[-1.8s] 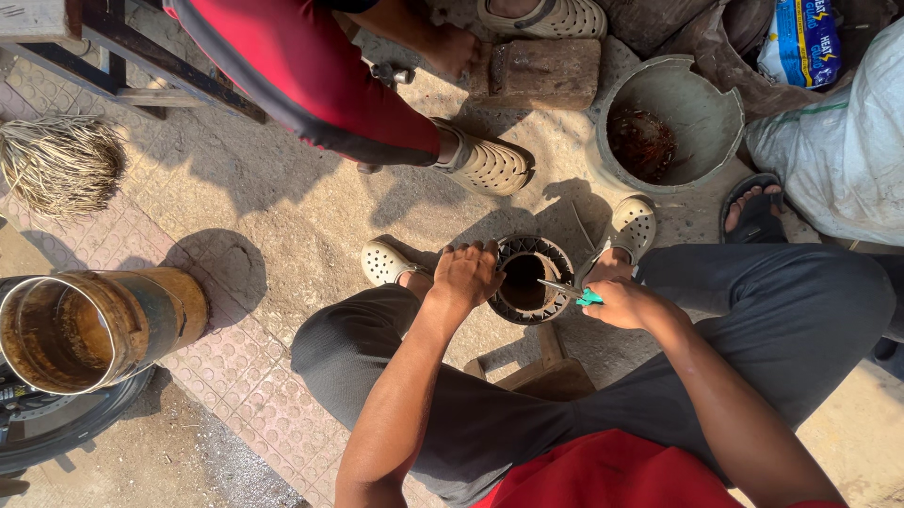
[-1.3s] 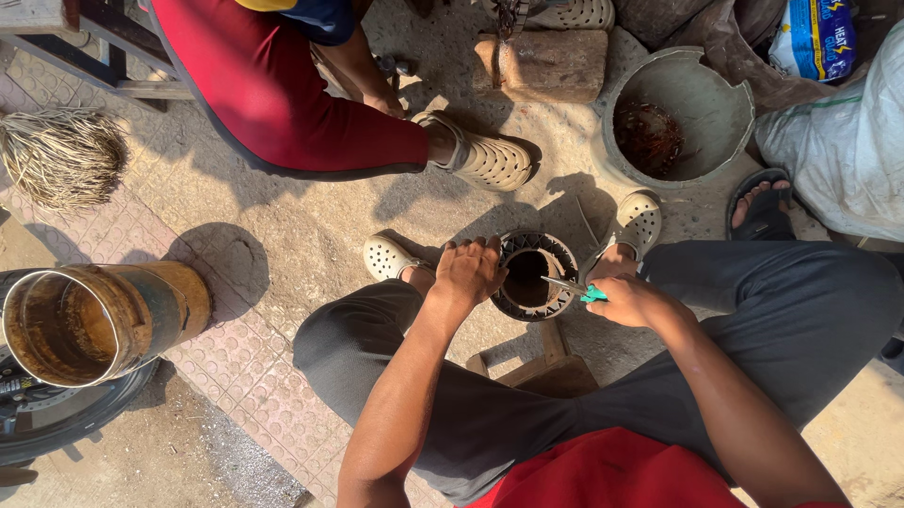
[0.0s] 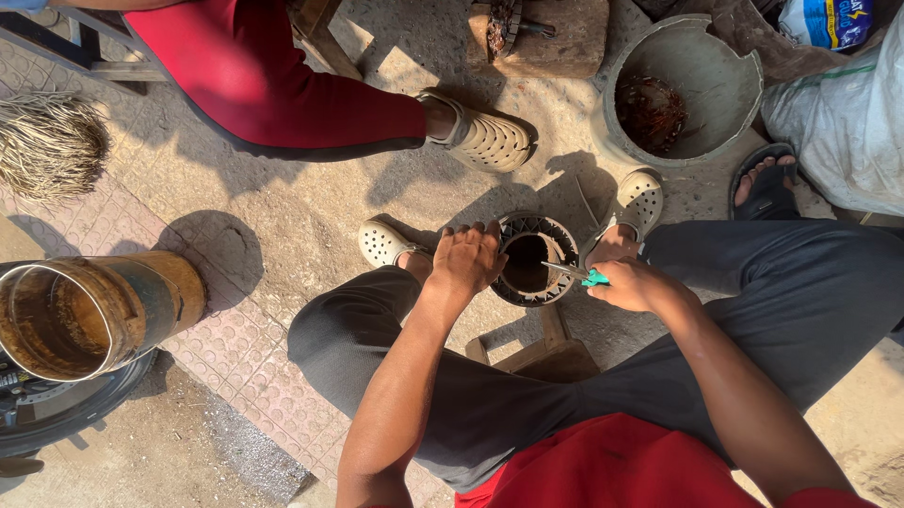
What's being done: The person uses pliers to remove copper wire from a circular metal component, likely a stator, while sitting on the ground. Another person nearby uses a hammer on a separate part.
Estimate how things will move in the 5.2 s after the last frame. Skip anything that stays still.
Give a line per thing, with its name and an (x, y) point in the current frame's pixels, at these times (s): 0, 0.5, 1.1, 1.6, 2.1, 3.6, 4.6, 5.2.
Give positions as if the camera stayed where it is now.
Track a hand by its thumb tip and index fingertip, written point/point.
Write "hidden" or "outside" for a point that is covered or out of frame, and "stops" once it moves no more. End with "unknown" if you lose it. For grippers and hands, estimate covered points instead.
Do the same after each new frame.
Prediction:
green-handled pliers: (585, 275) (587, 277) (588, 277) (590, 277) (591, 277) (593, 278) (534, 250) (547, 250)
left hand: (505, 258)/(491, 220) (506, 258)/(492, 220) (507, 260)/(494, 220) (509, 259)/(495, 218) (510, 258)/(496, 220) (512, 260)/(497, 221) (552, 244)/(541, 241) (537, 263)/(523, 243)
right hand: (592, 292)/(602, 285) (592, 292)/(603, 280) (594, 293)/(605, 282) (594, 292)/(603, 281) (596, 293)/(605, 281) (597, 293)/(606, 283) (530, 295)/(529, 262) (540, 271)/(539, 266)

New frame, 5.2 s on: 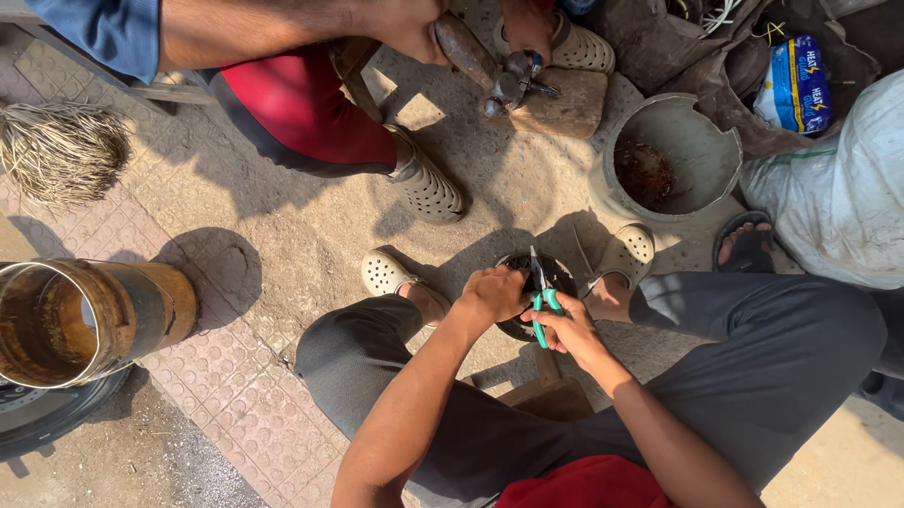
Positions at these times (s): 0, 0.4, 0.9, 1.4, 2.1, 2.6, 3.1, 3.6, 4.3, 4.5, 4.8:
green-handled pliers: (542, 292) (528, 296) (529, 298) (530, 298) (538, 299) (565, 297) (548, 292) (525, 295) stops
left hand: (532, 305)/(519, 285) (512, 298)/(499, 281) (510, 301)/(494, 281) (510, 304)/(497, 280) (517, 304)/(505, 282) (546, 323)/(545, 267) (534, 311)/(521, 274) (500, 296)/(488, 280) (505, 298)/(493, 275) stops
right hand: (535, 313)/(534, 308) (525, 309)/(521, 315) (526, 310)/(522, 315) (527, 310)/(523, 316) (536, 312)/(531, 314) (557, 312)/(557, 312) (540, 307)/(541, 309) (516, 312)/(517, 309) stops

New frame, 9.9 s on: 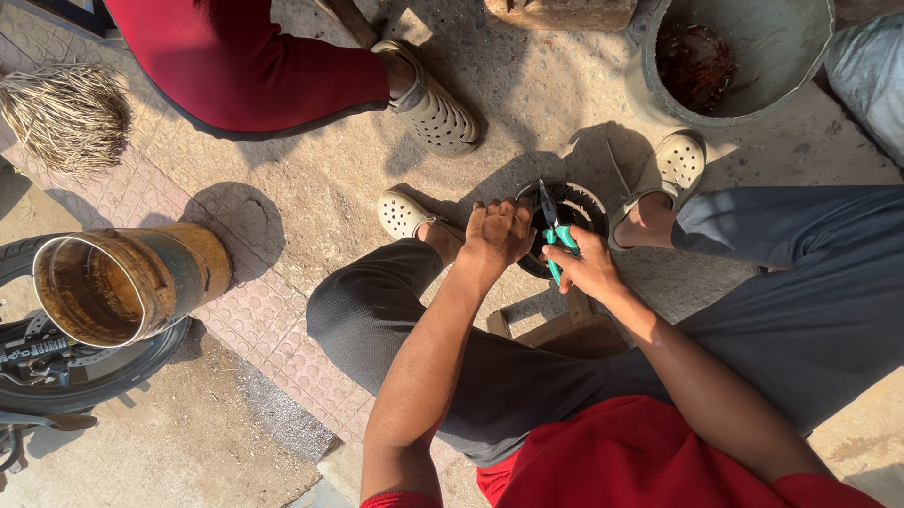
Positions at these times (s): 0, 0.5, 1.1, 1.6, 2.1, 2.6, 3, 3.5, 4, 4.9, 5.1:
green-handled pliers: (555, 229) (555, 229) (556, 230) (555, 229) (571, 210) (584, 177) (584, 188) (569, 226) stops
left hand: (533, 233)/(519, 207) (534, 234)/(518, 210) (533, 235)/(519, 208) (534, 235)/(519, 211) (547, 208)/(542, 188) (555, 179)/(553, 159) (553, 189)/(554, 165) (540, 212)/(532, 202) (544, 237)/(535, 210) (546, 239)/(541, 197) (548, 238)/(541, 195)
right hand: (545, 248)/(549, 245) (546, 249)/(548, 245) (545, 249)/(549, 246) (545, 248)/(549, 245) (561, 230)/(564, 229) (569, 196)/(572, 193) (576, 207)/(575, 203) (560, 243)/(563, 240) stops

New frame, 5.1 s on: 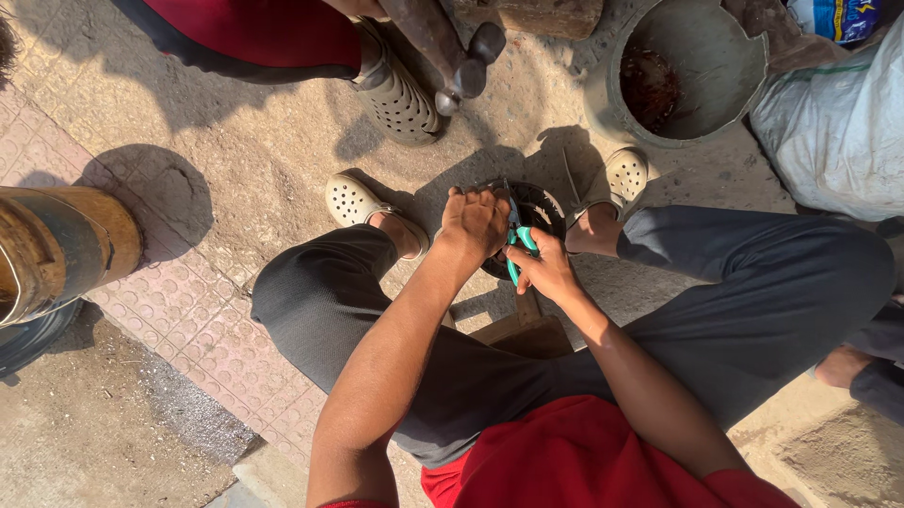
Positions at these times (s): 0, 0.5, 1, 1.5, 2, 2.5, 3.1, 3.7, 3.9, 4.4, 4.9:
green-handled pliers: (516, 229) (521, 232) (521, 234) (519, 234) (519, 232) (519, 232) (519, 232) (518, 233) (536, 229) (641, 73) (614, 170)
disc-shaped stator with cut copper windings: hidden hidden hidden hidden hidden hidden hidden (548, 15) (548, 15) (552, 52) (550, 159)
left hand: (499, 240)/(496, 196) (496, 238)/(489, 204) (498, 251)/(489, 208) (495, 243)/(487, 201) (496, 238)/(487, 207) (500, 242)/(489, 205) (498, 237)/(490, 203) (498, 242)/(487, 205) (496, 196)/(485, 170) (437, 39)/(484, 24) (450, 111)/(499, 109)
right hand: (507, 249)/(509, 247) (512, 247)/(513, 246) (507, 252)/(512, 247) (504, 252)/(508, 245) (506, 251)/(509, 244) (506, 250)/(512, 245) (506, 251)/(510, 244) (506, 252)/(509, 244) (519, 241)/(521, 237) (621, 66)/(613, 83) (590, 176)/(590, 172)

